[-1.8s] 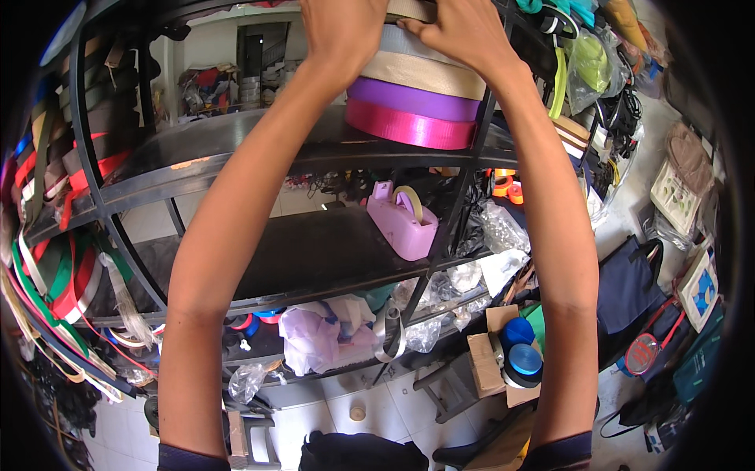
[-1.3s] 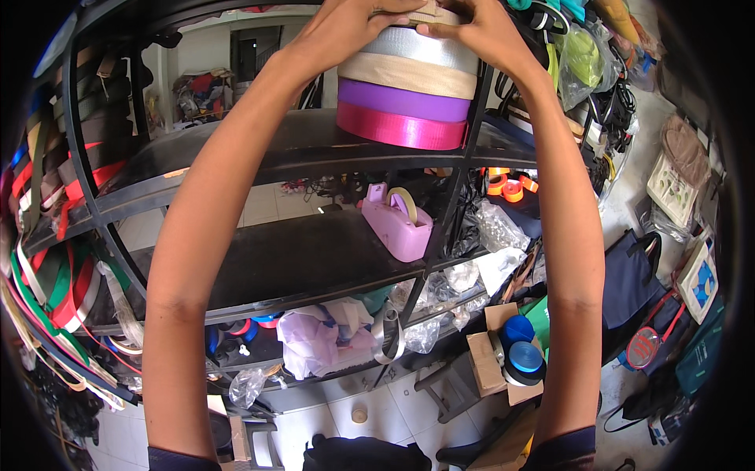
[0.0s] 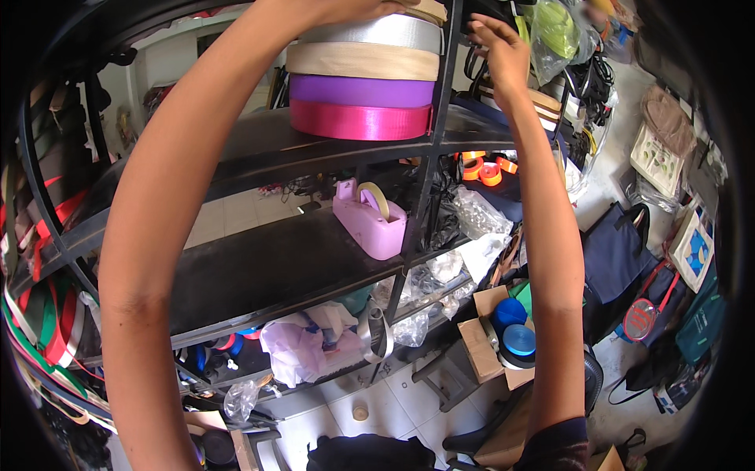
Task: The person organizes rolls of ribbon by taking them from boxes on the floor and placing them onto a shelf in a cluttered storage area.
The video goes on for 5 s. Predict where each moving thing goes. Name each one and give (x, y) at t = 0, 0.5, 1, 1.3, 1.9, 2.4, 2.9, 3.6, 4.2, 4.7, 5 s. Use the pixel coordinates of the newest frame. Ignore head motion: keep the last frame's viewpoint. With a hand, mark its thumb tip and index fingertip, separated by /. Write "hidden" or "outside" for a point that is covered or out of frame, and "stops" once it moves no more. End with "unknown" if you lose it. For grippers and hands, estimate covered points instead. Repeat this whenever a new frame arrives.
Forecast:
tan ribbon roll: (422, 9) (423, 16) (423, 18) (417, 20) (427, 17) (382, 3) outside stops
left hand: (397, 4)/outside (419, 4)/(405, 4) (428, 8)/(423, 7) (429, 11)/(424, 5) outside outside/(271, 37) (462, 360)/(466, 356) (484, 444)/(483, 445) (522, 445)/(518, 449) (508, 449)/(504, 445) (503, 454)/(506, 442)
right hand: (478, 23)/(474, 15) (440, 18)/(426, 27) (425, 3)/(419, 22) (432, 10)/(427, 23) (459, 9)/(464, 13) (460, 16)/(459, 24) (481, 339)/(476, 340) (505, 461)/(503, 460) outside (501, 450)/(492, 453) (498, 448)/(488, 452)

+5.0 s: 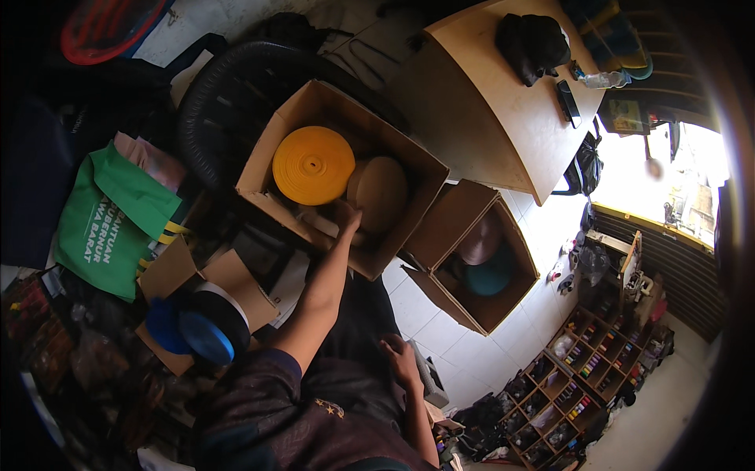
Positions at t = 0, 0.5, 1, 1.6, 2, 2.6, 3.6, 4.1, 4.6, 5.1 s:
large beige webbing roll: (379, 194) (373, 197) (410, 306) outside hidden hidden hidden hidden hidden hidden
left hand: (362, 209)/(339, 197) (366, 205)/(356, 198) (337, 331)/(317, 296) outside unknown
right hand: (384, 342)/(385, 339) (393, 329)/(392, 326) (455, 275)/(453, 232) outside unknown

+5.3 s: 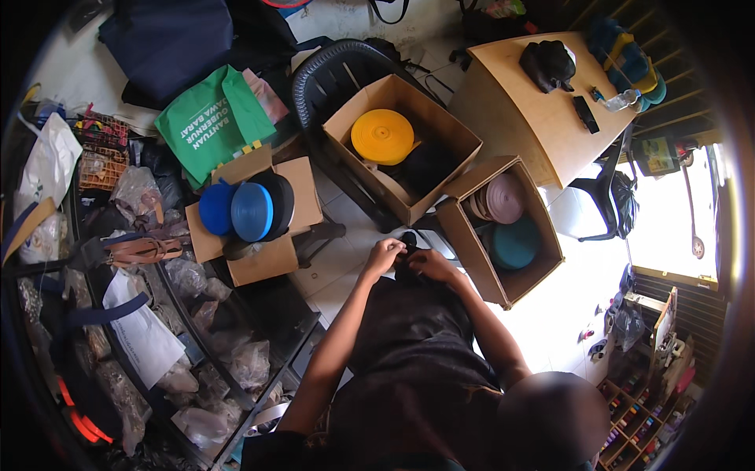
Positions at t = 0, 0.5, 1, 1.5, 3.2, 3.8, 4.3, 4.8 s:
left hand: (400, 244)/(403, 246) (394, 201)/(399, 204) (406, 174)/(404, 179) (423, 179)/(413, 189) (418, 175)/(398, 165) (420, 179)/(403, 167) (414, 181)/(395, 174) (418, 186)/(402, 189)
right hand: (413, 264)/(410, 259) (431, 190)/(425, 191) (393, 233)/(392, 235) (408, 272)/(405, 274) (423, 291)/(419, 291) (423, 290)/(418, 290) (432, 143)/(433, 144) (433, 156)/(446, 161)

